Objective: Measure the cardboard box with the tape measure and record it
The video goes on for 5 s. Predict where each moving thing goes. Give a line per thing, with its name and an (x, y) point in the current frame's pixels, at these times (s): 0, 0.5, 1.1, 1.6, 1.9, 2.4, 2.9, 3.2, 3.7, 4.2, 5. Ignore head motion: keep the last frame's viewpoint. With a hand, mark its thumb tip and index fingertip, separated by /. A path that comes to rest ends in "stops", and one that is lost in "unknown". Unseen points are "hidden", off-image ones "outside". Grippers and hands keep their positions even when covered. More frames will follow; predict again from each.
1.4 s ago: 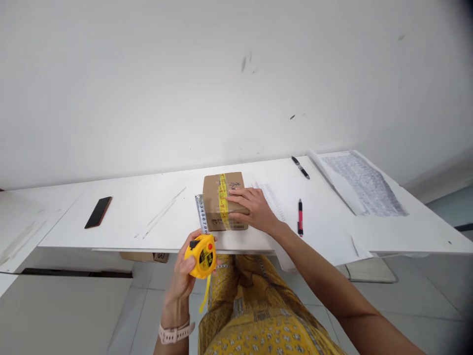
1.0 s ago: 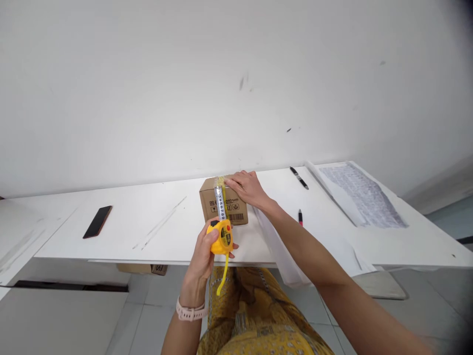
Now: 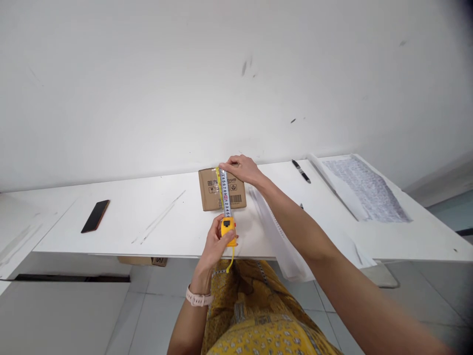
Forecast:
yellow tape measure: (228, 230) (229, 231) (231, 233) (204, 261) (228, 286) (271, 274) (221, 187) stops
small cardboard box with yellow tape: (222, 188) (222, 189) (222, 191) (216, 198) stops
red and black pen: (302, 207) (302, 207) (302, 207) (302, 207) (302, 207) (302, 207) (302, 207) (302, 207) (307, 217) (335, 213) (316, 206)
white sheet with columns of notes: (305, 234) (305, 234) (305, 234) (305, 234) (305, 234) (305, 234) (306, 224) (306, 223) (294, 223) (294, 222) (294, 212)
left hand: (235, 229)/(228, 217) (236, 230)/(229, 217) (238, 232)/(230, 219) (204, 263)/(199, 238) (235, 297)/(224, 259) (274, 291)/(260, 234) (227, 191)/(219, 173) (282, 222)/(289, 218) (300, 256)/(291, 226) (300, 263)/(290, 228) (293, 262)/(293, 228)
right hand: (219, 165)/(227, 172) (220, 165)/(227, 172) (219, 169)/(226, 174) (212, 203)/(218, 195) (267, 203)/(249, 195) (299, 259)/(299, 273) (277, 265)/(276, 242) (273, 269)/(271, 244) (298, 212)/(306, 210) (313, 208)/(309, 207) (298, 200)/(293, 205)

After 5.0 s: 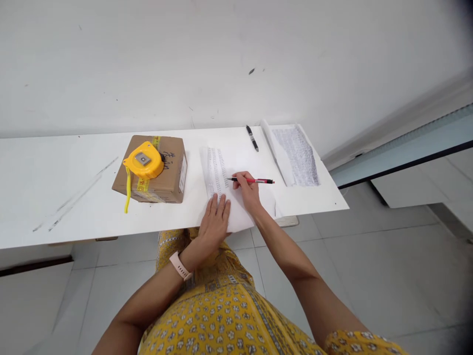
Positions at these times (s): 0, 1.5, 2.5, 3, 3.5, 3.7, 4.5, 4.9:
yellow tape measure: (145, 161) (145, 161) (145, 161) (145, 161) (145, 161) (145, 161) (145, 161) (139, 169)
red and black pen: (251, 180) (244, 179) (245, 178) (245, 178) (245, 179) (246, 179) (232, 186) (227, 188)
right hand: (238, 173)/(234, 179) (228, 181)/(234, 186) (230, 179)/(236, 185) (230, 180)/(235, 185) (230, 180)/(236, 185) (231, 179)/(236, 185) (238, 182)/(230, 173) (235, 178)/(231, 169)

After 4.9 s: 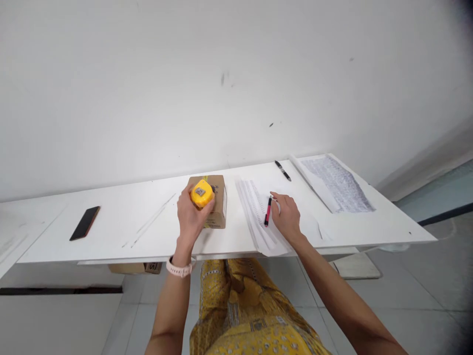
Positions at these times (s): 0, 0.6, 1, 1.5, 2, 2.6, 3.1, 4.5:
yellow tape measure: (202, 193) (209, 246) (197, 230) (199, 241) (168, 234) (161, 201) (170, 202) (175, 240)
red and black pen: (268, 210) (249, 220) stops
left hand: (211, 200)/(194, 184) (205, 256)/(205, 228) (186, 223)/(201, 225) (191, 233)/(203, 231) (159, 229)/(179, 220) (158, 191)/(171, 196) (167, 194)/(179, 197) (161, 242)/(178, 225)
right hand: (275, 201)/(269, 193) (212, 197)/(218, 204) (205, 168)/(210, 174) (200, 175)/(211, 180) (208, 163)/(214, 168) (216, 204)/(222, 211) (214, 208)/(214, 209) (207, 191)/(205, 185)

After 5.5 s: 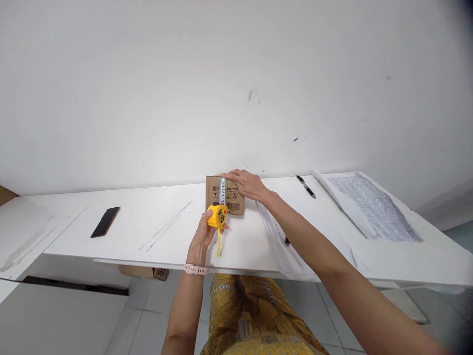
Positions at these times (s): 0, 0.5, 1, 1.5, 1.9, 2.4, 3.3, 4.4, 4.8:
yellow tape measure: (217, 216) (216, 224) (218, 225) (218, 225) (200, 245) (250, 301) (219, 188) stops
red and black pen: (287, 239) (287, 239) (287, 239) (287, 239) (287, 239) (287, 239) (298, 211) (320, 216) (317, 218)
left hand: (213, 209)/(223, 209) (217, 223)/(221, 214) (216, 222)/(222, 214) (216, 223)/(223, 215) (194, 247)/(204, 228) (255, 315)/(254, 274) (231, 190)/(222, 174) (303, 256)/(305, 240) (309, 260)/(307, 240)
right hand: (235, 179)/(219, 175) (235, 174)/(223, 172) (236, 174)/(223, 171) (235, 175)/(222, 172) (232, 199)/(220, 190) (289, 233)/(278, 242) (293, 221)/(285, 214) (295, 216)/(299, 218) (299, 219)/(308, 225)

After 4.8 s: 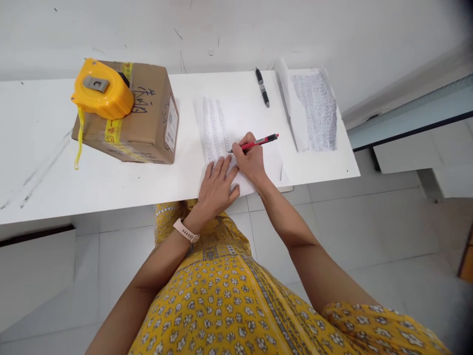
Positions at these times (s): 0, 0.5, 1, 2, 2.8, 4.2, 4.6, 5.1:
yellow tape measure: (103, 92) (103, 92) (103, 92) (103, 92) (103, 92) (102, 119) (119, 189) (105, 184)
red and black pen: (255, 143) (252, 144) (251, 143) (252, 143) (254, 142) (185, 203) stops
left hand: (236, 185)/(238, 166) (236, 185)/(238, 166) (235, 185)/(238, 165) (235, 185)/(237, 165) (235, 185)/(236, 166) (92, 134)/(66, 96) (77, 257)/(92, 179) (29, 219)/(89, 192)
right hand: (234, 144)/(242, 150) (232, 144)/(240, 151) (231, 146)/(239, 151) (233, 145)/(240, 151) (235, 145)/(241, 151) (240, 144)/(230, 134) (96, 165)/(117, 188) (108, 40)/(130, 59)

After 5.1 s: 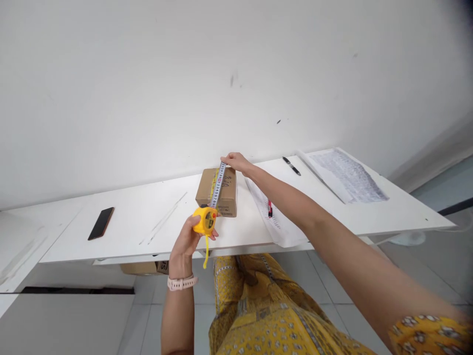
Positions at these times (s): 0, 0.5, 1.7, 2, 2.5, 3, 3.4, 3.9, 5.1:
yellow tape measure: (205, 221) (212, 226) (189, 183) (189, 186) (189, 190) (186, 191) (186, 192) (220, 263) (206, 231)
left hand: (204, 216)/(215, 213) (207, 217)/(217, 216) (187, 183)/(189, 182) (186, 190)/(189, 181) (185, 193)/(185, 185) (182, 194)/(182, 188) (183, 193)/(183, 189) (184, 250)/(211, 234) (199, 208)/(205, 213)
right hand: (220, 159)/(227, 163) (218, 168)/(219, 171) (233, 193)/(238, 201) (234, 192)/(236, 198) (233, 195)/(233, 195) (233, 196)/(234, 200) (232, 195)/(233, 199) (248, 214)/(249, 221) (230, 210)/(232, 185)

